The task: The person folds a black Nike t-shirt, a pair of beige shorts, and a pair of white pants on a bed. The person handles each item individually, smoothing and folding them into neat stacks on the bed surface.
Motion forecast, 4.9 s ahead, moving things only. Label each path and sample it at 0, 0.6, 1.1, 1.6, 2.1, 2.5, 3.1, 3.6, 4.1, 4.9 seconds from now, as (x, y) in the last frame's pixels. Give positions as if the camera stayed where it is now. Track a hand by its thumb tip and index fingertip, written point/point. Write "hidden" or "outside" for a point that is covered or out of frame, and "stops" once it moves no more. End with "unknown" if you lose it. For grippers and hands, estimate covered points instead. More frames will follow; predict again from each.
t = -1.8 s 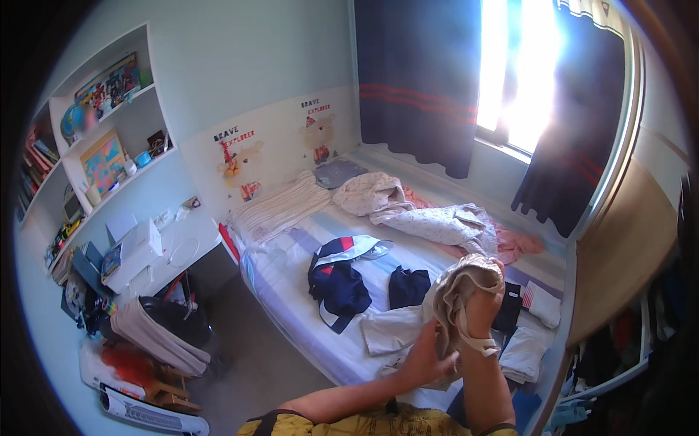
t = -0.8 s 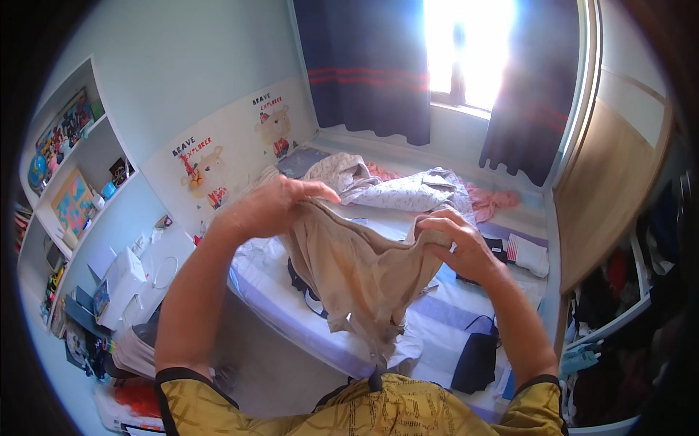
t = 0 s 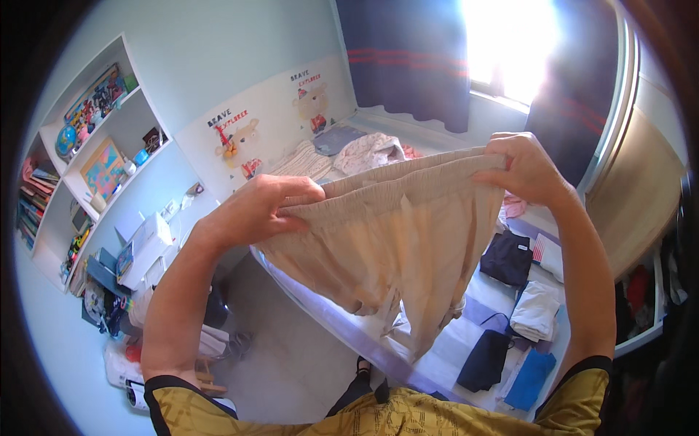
beige drawstring pants: (391, 240) (295, 221) (154, 272) (144, 324) (144, 328) (179, 332) (175, 348) (188, 366) (136, 320) (128, 349)
left hand: (303, 228)/(321, 199) (156, 167)/(146, 175) (73, 264)/(67, 251) (98, 309)/(95, 295) (100, 305)/(88, 312) (133, 325)/(132, 321) (117, 277)/(126, 269) (122, 297)/(101, 272) (57, 291)/(61, 270) unknown
right hand: (477, 177)/(485, 166) (418, 100)/(444, 83) (237, 62)/(228, 52) (167, 187)/(174, 180) (167, 239)/(180, 221) (201, 262)/(212, 242) (107, 285)/(118, 268) (86, 298)/(90, 285) (282, 333)/(286, 350) (206, 347)/(201, 337)

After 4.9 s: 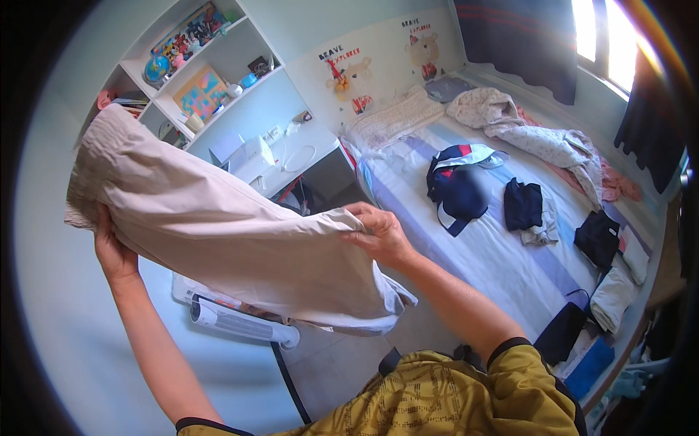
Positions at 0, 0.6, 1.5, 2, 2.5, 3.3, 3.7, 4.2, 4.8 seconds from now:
beige drawstring pants: (235, 234) (232, 222) (267, 205) (316, 335) (334, 318) (364, 305) (262, 149) (338, 291) (302, 287)
left hand: (98, 205)/(109, 188) (102, 183)/(117, 170) (239, 273)/(240, 272) (289, 332)/(295, 329) (339, 324)/(341, 329) (385, 431)/(385, 431) (357, 398)/(359, 396) (350, 378)/(350, 374) (302, 286)/(277, 253)
right hand: (339, 239)/(336, 227) (343, 213)/(339, 215) (297, 227)/(296, 217) (357, 337)/(348, 320) (335, 343)/(317, 310) (350, 275)/(354, 272) (329, 197)/(331, 192) (334, 245)/(328, 235) (296, 253)/(275, 238)

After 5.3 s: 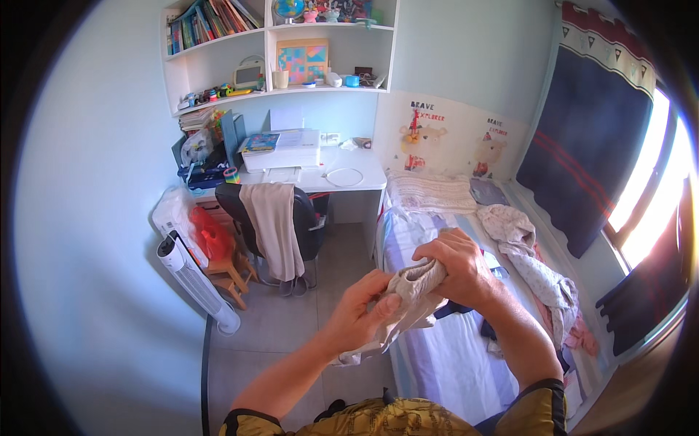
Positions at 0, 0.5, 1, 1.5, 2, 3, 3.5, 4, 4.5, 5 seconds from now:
beige drawstring pants: (410, 300) (392, 321) (401, 312) (379, 277) (378, 235) (360, 234) (364, 262) (385, 386) (443, 356) (449, 360)
left hand: (397, 300)/(403, 289) (390, 296)/(405, 290) (407, 303)/(404, 288) (342, 229)/(346, 221) (317, 151)/(326, 142) (147, 67)/(168, 68) (354, 155)/(338, 126) (318, 364)/(322, 363) (385, 352)/(374, 326) (401, 324)/(398, 324)
right hand: (421, 280)/(418, 253) (411, 312)/(412, 293) (405, 291)/(410, 275) (431, 265)/(438, 251) (467, 266)/(472, 237) (445, 308)/(438, 306) (347, 402)/(324, 385) (356, 380)/(335, 365) (449, 344)/(424, 330) (467, 348)/(442, 335)

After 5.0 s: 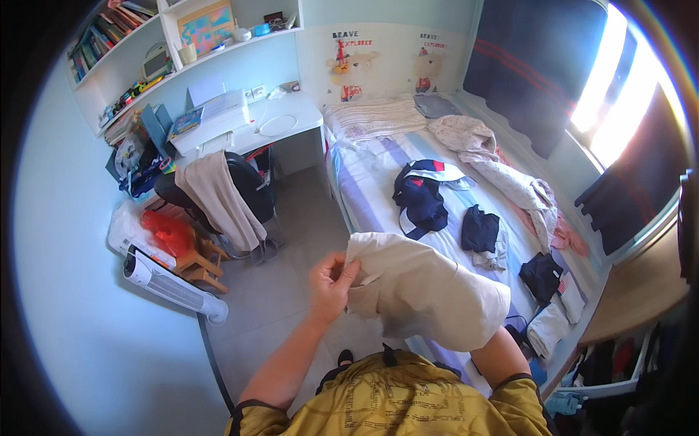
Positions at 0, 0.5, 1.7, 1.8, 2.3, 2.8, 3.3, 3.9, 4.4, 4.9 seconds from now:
beige drawstring pants: (426, 292) (430, 270) (453, 250) (455, 251) (450, 254) (388, 226) (390, 219) (441, 217) (451, 229) (485, 267)
left hand: (359, 264)/(357, 264) (372, 309)/(366, 273) (413, 302)/(395, 266) (413, 306)/(394, 265) (422, 290)/(414, 242) (344, 194)/(356, 184) (324, 202)/(344, 174) (375, 176)/(379, 150) (406, 176)/(408, 155) (445, 257)/(450, 230)
right hand: (443, 275)/(411, 264) (458, 233)/(423, 222) (489, 212)/(453, 202) (491, 212)/(455, 202) (496, 210)/(459, 201) (504, 227)/(462, 209) (454, 194)/(445, 188) (500, 171)/(492, 168) (496, 211)/(493, 204) (537, 279)/(539, 267)

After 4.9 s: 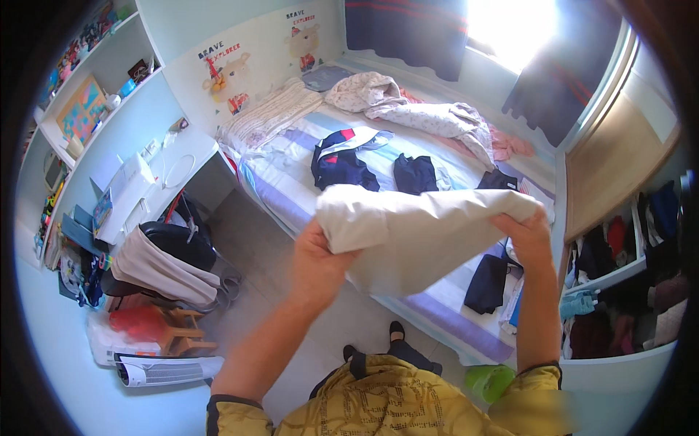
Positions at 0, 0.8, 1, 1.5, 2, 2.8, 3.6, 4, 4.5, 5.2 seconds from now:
beige drawstring pants: (421, 231) (401, 226) (400, 227) (398, 239) (395, 233) (396, 239) (397, 235) (394, 234) (394, 236) (385, 211)
left hand: (365, 243)/(356, 211) (367, 207)/(361, 202) (364, 214)/(351, 210) (408, 294)/(397, 291) (405, 276)/(404, 282) (392, 286)/(382, 287) (416, 298)/(418, 280) (412, 297)/(412, 280) (411, 257)/(414, 246) (370, 225)/(374, 227)
right hand: (490, 218)/(487, 203) (408, 183)/(410, 183) (408, 187)/(413, 175) (440, 272)/(452, 277) (425, 265)/(426, 267) (422, 287)/(432, 295) (438, 274)/(442, 280) (431, 278)/(434, 283) (419, 287)/(422, 290) (386, 204)/(389, 206)

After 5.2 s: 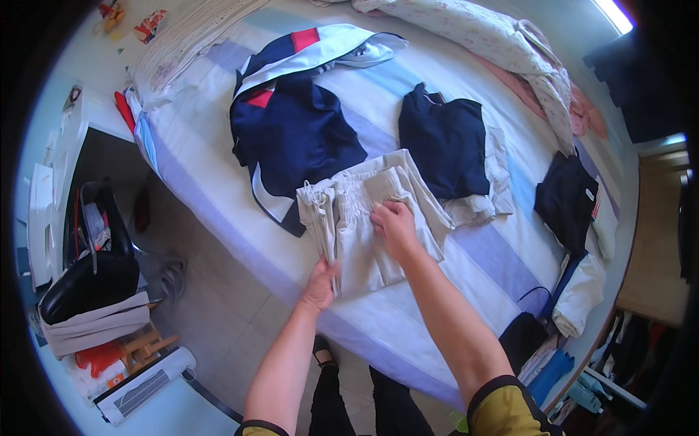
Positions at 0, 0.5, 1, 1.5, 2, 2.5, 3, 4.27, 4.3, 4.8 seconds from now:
beige drawstring pants: (369, 223) (364, 220) (366, 225) (386, 298) (385, 293) (376, 286) (419, 303) (427, 306) (428, 306) (442, 298)
left hand: (335, 254)/(346, 245) (333, 241)/(320, 242) (332, 243)/(326, 238) (353, 326)/(334, 312) (341, 297)/(312, 251) (342, 263)/(339, 247) (380, 312)/(378, 290) (398, 323)/(389, 299) (399, 323)/(390, 300) (413, 318)/(404, 295)
right hand: (374, 203)/(380, 201) (403, 194)/(409, 183) (395, 264)/(406, 258) (414, 326)/(420, 318) (396, 324)/(403, 316) (384, 320)/(392, 316) (443, 324)/(456, 314) (451, 336)/(458, 325) (452, 336)/(457, 326) (467, 324)/(474, 312)

